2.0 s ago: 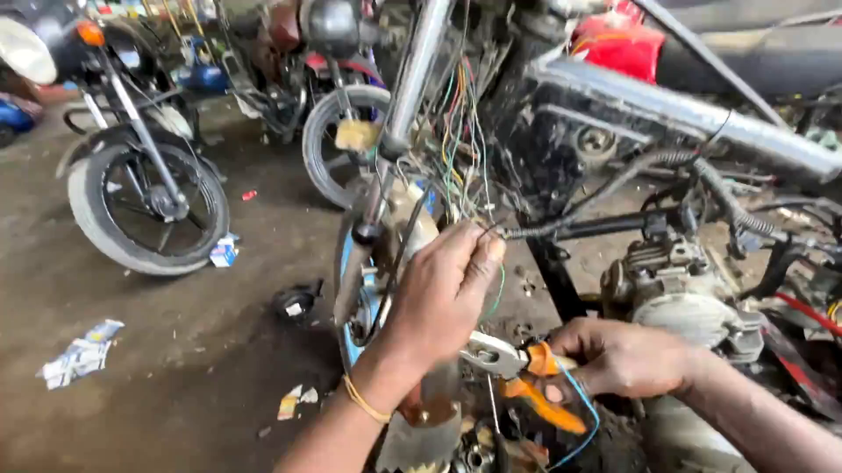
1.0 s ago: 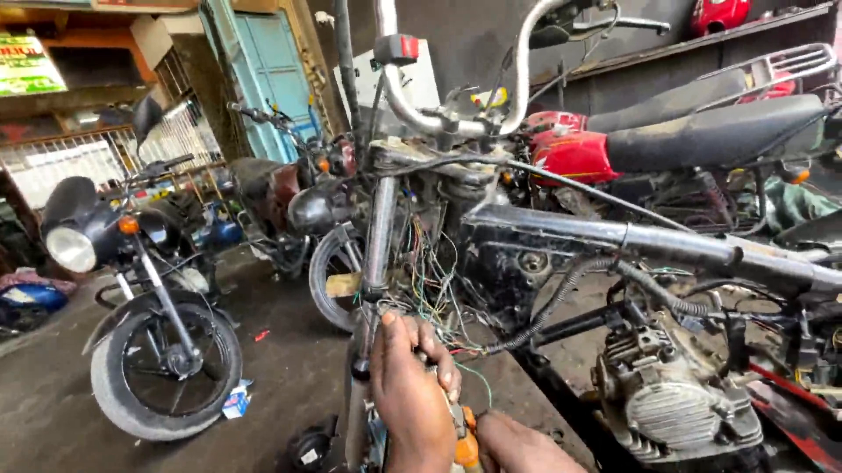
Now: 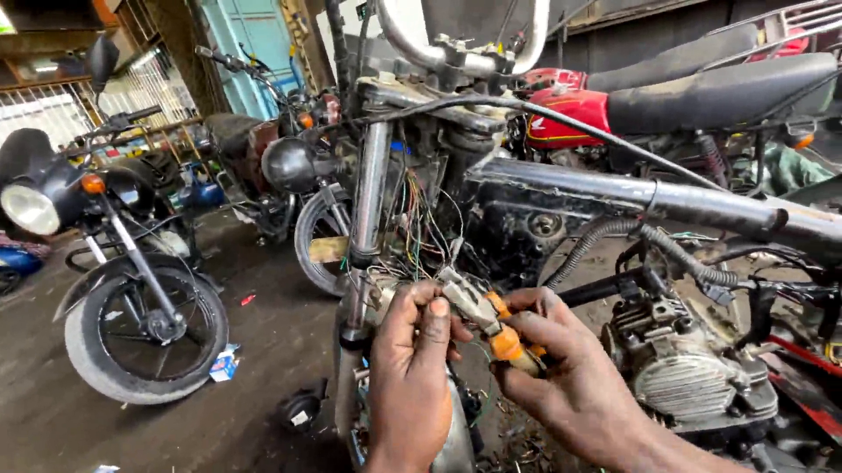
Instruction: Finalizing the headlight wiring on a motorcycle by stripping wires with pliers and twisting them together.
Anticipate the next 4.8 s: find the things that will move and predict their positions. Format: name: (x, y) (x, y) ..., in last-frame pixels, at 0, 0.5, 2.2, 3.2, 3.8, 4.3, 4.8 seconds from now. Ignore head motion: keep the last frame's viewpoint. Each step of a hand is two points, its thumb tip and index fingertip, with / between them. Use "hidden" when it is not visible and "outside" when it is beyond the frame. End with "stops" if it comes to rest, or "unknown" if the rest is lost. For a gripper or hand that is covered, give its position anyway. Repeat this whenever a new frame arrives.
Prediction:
orange-handled pliers: (497, 331) (507, 319) hidden outside outside outside hidden
thin black wire with stripped end: (437, 286) (441, 297) hidden (474, 323) (490, 323) (503, 324) (444, 308)
green socket wire: (482, 376) (482, 376) (482, 376) (482, 376) (482, 376) (482, 376) (514, 433)
left hand: (442, 304)/(460, 302) (458, 312)/(476, 326) (352, 264)/(352, 252) (454, 323)/(427, 354) (446, 351)/(488, 325) (467, 334)/(475, 324) (486, 354)/(485, 363)
right hand: (506, 376)/(487, 350) (507, 353)/(513, 317) (324, 366)/(313, 361) outside outside outside (533, 429)/(509, 440)

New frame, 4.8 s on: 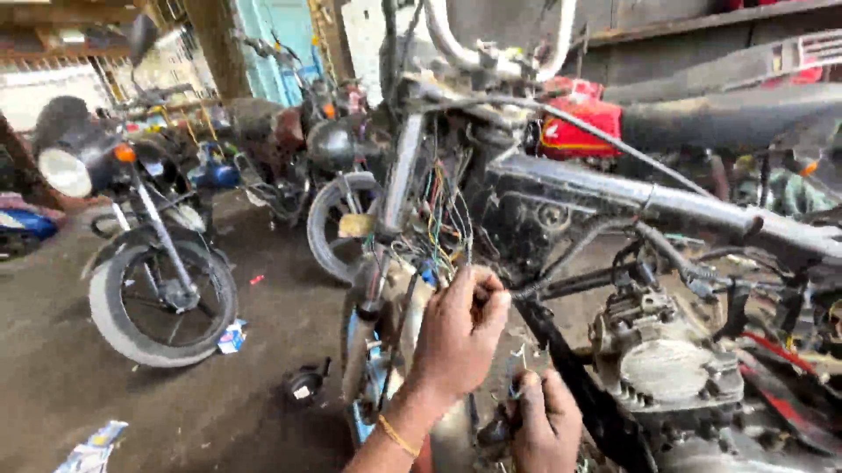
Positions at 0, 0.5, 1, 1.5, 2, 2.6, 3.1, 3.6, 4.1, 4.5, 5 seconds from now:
thin black wire with stripped end: (468, 256) (411, 260) (421, 278) (469, 300) (476, 314) (468, 319) (471, 323) (451, 312) (476, 320) (475, 330) (472, 328)
green socket wire: (517, 368) (432, 299) (446, 311) (461, 323) (476, 335) (479, 337) (481, 344) (484, 337) (489, 339) (478, 361) (473, 367)
left hand: (501, 295)/(499, 303) (411, 264)/(423, 258) (426, 303)/(432, 273) (462, 302)/(471, 294) (474, 323)/(482, 318) (475, 325)/(474, 320) (481, 325)/(477, 324) (463, 316)/(458, 318) (482, 332)/(477, 322) (476, 348)/(481, 326) (487, 332)/(483, 332)
right hand: (532, 374)/(510, 385) (429, 288)/(431, 280) (461, 463)/(494, 447) (481, 363)/(486, 374) (490, 316)/(493, 321) (493, 312)/(488, 316) (495, 333)/(489, 338) (511, 334)/(516, 319) (490, 330)/(492, 324) (486, 337)/(488, 336) (498, 326)/(498, 329)

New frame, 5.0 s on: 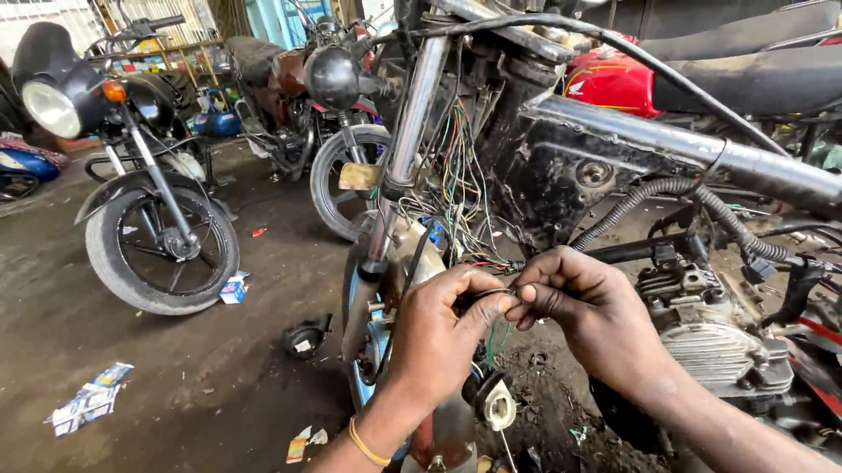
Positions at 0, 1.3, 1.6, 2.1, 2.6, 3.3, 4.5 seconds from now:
green socket wire: (495, 339) (497, 345) (493, 353) (511, 317) (499, 342) (494, 343) (508, 307)
right hand: (521, 292)/(521, 296) (521, 316)/(519, 297) (521, 312)/(517, 302) (521, 307)/(525, 308) (520, 305)/(523, 307) (521, 308)/(519, 287) (514, 296)/(521, 325)

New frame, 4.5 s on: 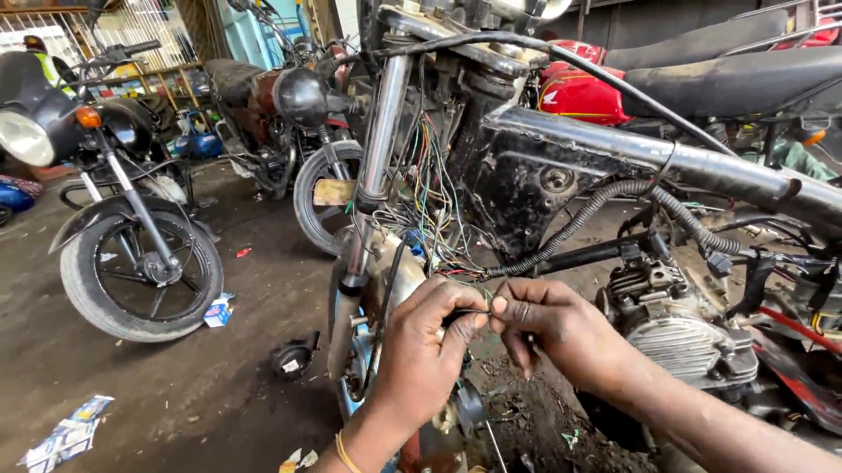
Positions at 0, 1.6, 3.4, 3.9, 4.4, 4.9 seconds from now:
small teal and white bulb box: hidden outside hidden hidden outside (470, 371)
green socket wire: (484, 315) (475, 308) hidden hidden (468, 383) hidden
left hand: (481, 313)/(485, 308) (489, 318)/(462, 292) unknown
right hand: (491, 304)/(498, 333) (500, 325)/(503, 336) unknown

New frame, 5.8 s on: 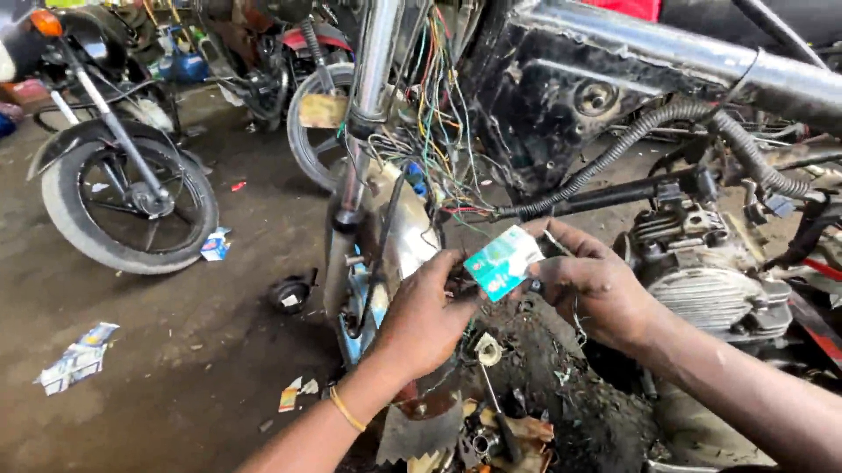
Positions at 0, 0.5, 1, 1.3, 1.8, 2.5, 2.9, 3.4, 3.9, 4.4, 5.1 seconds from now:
small teal and white bulb box: (504, 263) (483, 284) (484, 291) (488, 301) (513, 310) (485, 297) (477, 303) (494, 315) (481, 317) (486, 328) (475, 301)
left hand: (483, 293)/(474, 257) (491, 311)/(492, 252) (462, 310)/(492, 255) (461, 314)/(487, 262) (483, 317)/(500, 282) (474, 318)/(490, 269) (499, 320)/(481, 249) (508, 335)/(493, 249) (504, 314)/(479, 240) (497, 302)/(483, 243) (486, 283)/(480, 237)
right hand: (534, 276)/(522, 236) (511, 306)/(514, 296) (512, 299)/(497, 269) (507, 313)/(492, 273) (536, 320)/(508, 277) (507, 303)/(507, 291) (514, 307)/(484, 287) (516, 359)/(482, 297) (511, 319)/(484, 325) (496, 324)/(473, 329) (503, 294)/(483, 297)

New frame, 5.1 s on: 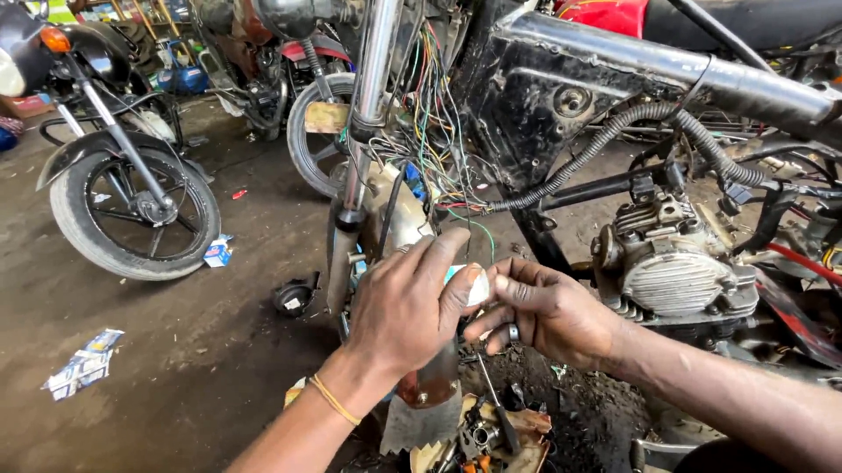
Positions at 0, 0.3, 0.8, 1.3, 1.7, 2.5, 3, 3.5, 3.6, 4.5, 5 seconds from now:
small teal and white bulb box: (467, 284) (482, 294) (501, 277) (500, 273) (491, 277) (396, 464) hidden hidden hidden hidden hidden
headlight bulb socket with rubber boot: (480, 327) (480, 327) (480, 327) (480, 327) (480, 327) (484, 319) (489, 308) (489, 294) (491, 297) (470, 317) (472, 323)
small headlight bulb: (512, 332) (511, 330) (511, 335) (529, 304) (534, 300) hidden hidden hidden hidden hidden hidden
green socket wire: hidden hidden hidden hidden hidden (485, 270) (499, 266) (515, 257) (520, 258) (507, 263) (507, 264)
left hand: (476, 267)/(471, 228) (468, 261)/(489, 222) (483, 277)/(504, 236) (492, 291)/(522, 262) (478, 298)/(502, 256) (479, 405)/(472, 369) (489, 326)/(470, 307) (472, 290)/(488, 307) (479, 300)/(496, 303) (470, 326)/(478, 308) (470, 330)/(479, 315)
right hand: (494, 282)/(477, 287) (500, 287)/(476, 286) (501, 276)/(482, 292) (522, 275)/(508, 260) (523, 264)/(509, 260) (475, 337)/(489, 308) (493, 319)/(509, 335) (491, 315)/(509, 334) (489, 319)/(496, 333) (478, 329)/(488, 319) (480, 329)/(491, 336)

